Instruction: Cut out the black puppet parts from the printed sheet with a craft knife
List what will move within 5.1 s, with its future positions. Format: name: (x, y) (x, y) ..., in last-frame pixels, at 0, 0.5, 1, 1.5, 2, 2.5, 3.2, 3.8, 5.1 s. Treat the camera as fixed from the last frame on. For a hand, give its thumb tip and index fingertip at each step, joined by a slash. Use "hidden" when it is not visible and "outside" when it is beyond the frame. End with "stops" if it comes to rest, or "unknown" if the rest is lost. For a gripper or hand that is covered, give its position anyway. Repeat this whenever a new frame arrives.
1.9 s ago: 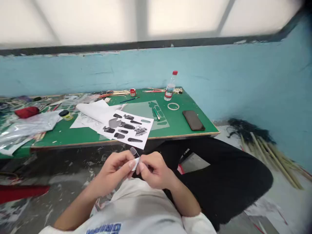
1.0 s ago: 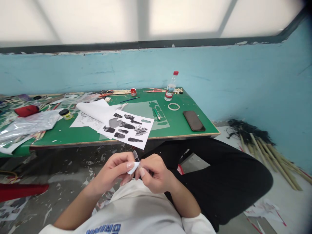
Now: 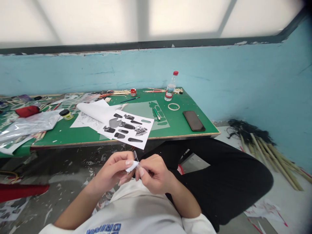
black printed paper cutout with white back: (132, 166) (132, 166) (131, 165) (131, 164) (130, 164) (130, 162) (130, 161) stops
small translucent plastic cutout: (136, 159) (137, 164) (137, 166) stops
left hand: (132, 158)/(129, 172) (131, 158)/(127, 171) (130, 157)/(127, 171) (130, 156)/(125, 169) (127, 155)/(125, 168) (128, 154)/(125, 167) (128, 153)/(125, 167) (128, 152)/(124, 166) (127, 151)/(124, 164)

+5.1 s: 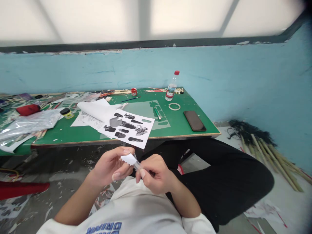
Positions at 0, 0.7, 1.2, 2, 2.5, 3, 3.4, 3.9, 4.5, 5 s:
black printed paper cutout with white back: (129, 159) (128, 160) (126, 161) (132, 161) (133, 162) (132, 164) (132, 165) (132, 166) (131, 166) (126, 159)
left hand: (128, 150)/(125, 163) (124, 150)/(123, 163) (122, 151)/(123, 163) (133, 152)/(128, 167) (132, 154)/(129, 168) (128, 155)/(127, 167) (129, 157)/(126, 169) (128, 156)/(125, 169) (129, 156)/(125, 169) (125, 151)/(124, 169)
right hand: (140, 173)/(138, 183) (140, 175)/(138, 185) (140, 176)/(138, 187) (143, 170)/(148, 173) (139, 168)/(137, 177) (138, 174)/(136, 185) (139, 174)/(136, 188) (140, 177)/(136, 191) (140, 176)/(137, 191) (141, 172)/(136, 186)

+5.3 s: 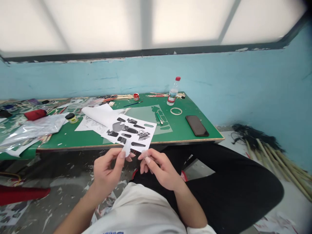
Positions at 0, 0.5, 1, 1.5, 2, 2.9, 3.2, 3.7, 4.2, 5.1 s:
black printed paper cutout with white back: (127, 148) (136, 148) (144, 154) (145, 157) (142, 147) (166, 133) stops
small translucent plastic cutout: (145, 154) (143, 144) hidden hidden hidden (154, 152) (152, 159) (147, 151) (142, 150) (137, 147)
left hand: (124, 154)/(127, 153) (134, 156)/(135, 151) (137, 162)/(138, 154) (146, 161)/(145, 166) (143, 152)/(145, 153) (157, 153)/(157, 154) (156, 158)/(155, 157) (143, 146)/(143, 145) (140, 147)/(140, 146) (134, 145)/(137, 143)
right hand: (146, 158)/(139, 161) (150, 151)/(147, 147) (148, 145)/(150, 151) (146, 150)/(150, 155) (146, 141)/(148, 148) (169, 130)/(171, 128) (171, 131)/(174, 129) (143, 153)/(146, 134) (143, 149)/(144, 137) (138, 154)/(135, 149)

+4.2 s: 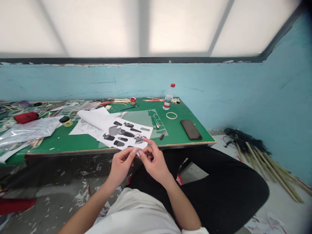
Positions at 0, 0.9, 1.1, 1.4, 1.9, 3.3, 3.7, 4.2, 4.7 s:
black printed paper cutout with white back: (162, 137) (162, 137) (162, 137) (162, 137) (162, 137) (156, 152) (153, 151) (152, 153) (149, 161)
small translucent plastic cutout: (138, 153) (134, 150) (134, 149) (134, 150) (131, 147) hidden hidden hidden (145, 160)
left hand: (136, 150)/(137, 149) (131, 148)/(134, 146) (130, 147)/(134, 146) (130, 148)/(134, 146) (126, 139)/(131, 138) (151, 158)/(151, 161) (150, 156)/(151, 161) (146, 154)/(150, 161) (147, 154)/(153, 156)
right hand: (139, 152)/(141, 140) (135, 157)/(132, 152) (136, 155)/(132, 151) (139, 153)/(136, 151) (137, 153)/(135, 147) (159, 145)/(160, 149) (155, 146)/(153, 150) (152, 149)/(156, 154) (148, 160)/(151, 160)

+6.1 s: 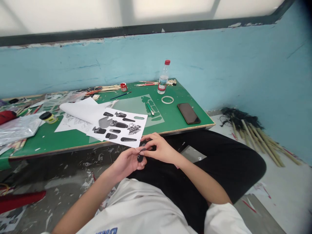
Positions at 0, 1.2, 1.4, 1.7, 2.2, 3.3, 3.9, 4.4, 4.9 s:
black printed paper cutout with white back: (141, 156) (143, 152) (146, 151) (148, 151) (142, 149) (142, 156) (148, 133) (170, 110) (174, 105)
left hand: (141, 146)/(147, 149) (142, 151)/(146, 154) (142, 153)/(145, 154) (140, 154)/(141, 155) (134, 148)/(136, 151) (135, 153)/(135, 156) (142, 133)/(143, 137) (166, 114)/(164, 118) (172, 109)/(170, 114)
right hand: (141, 154)/(143, 154) (146, 146)/(146, 147) (149, 146)/(148, 146) (149, 147)/(148, 143) (147, 150)/(145, 145) (150, 153)/(150, 155) (154, 129)/(153, 134) (176, 98)/(174, 109) (180, 94)/(176, 101)

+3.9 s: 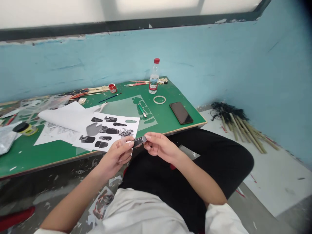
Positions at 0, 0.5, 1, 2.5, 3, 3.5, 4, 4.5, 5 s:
black printed paper cutout with white back: (139, 141) (161, 113) (166, 107) (168, 105) (167, 107) (166, 108) stops
left hand: (133, 141)/(136, 144) (158, 117)/(156, 122) (165, 110)/(162, 116) (165, 106)/(166, 110) (168, 110)/(171, 113) stops
right hand: (146, 137)/(146, 141) (167, 101)/(165, 112) (172, 95)/(168, 102) (170, 103)/(170, 106) (169, 103)/(169, 107) (168, 105)/(169, 108) stops

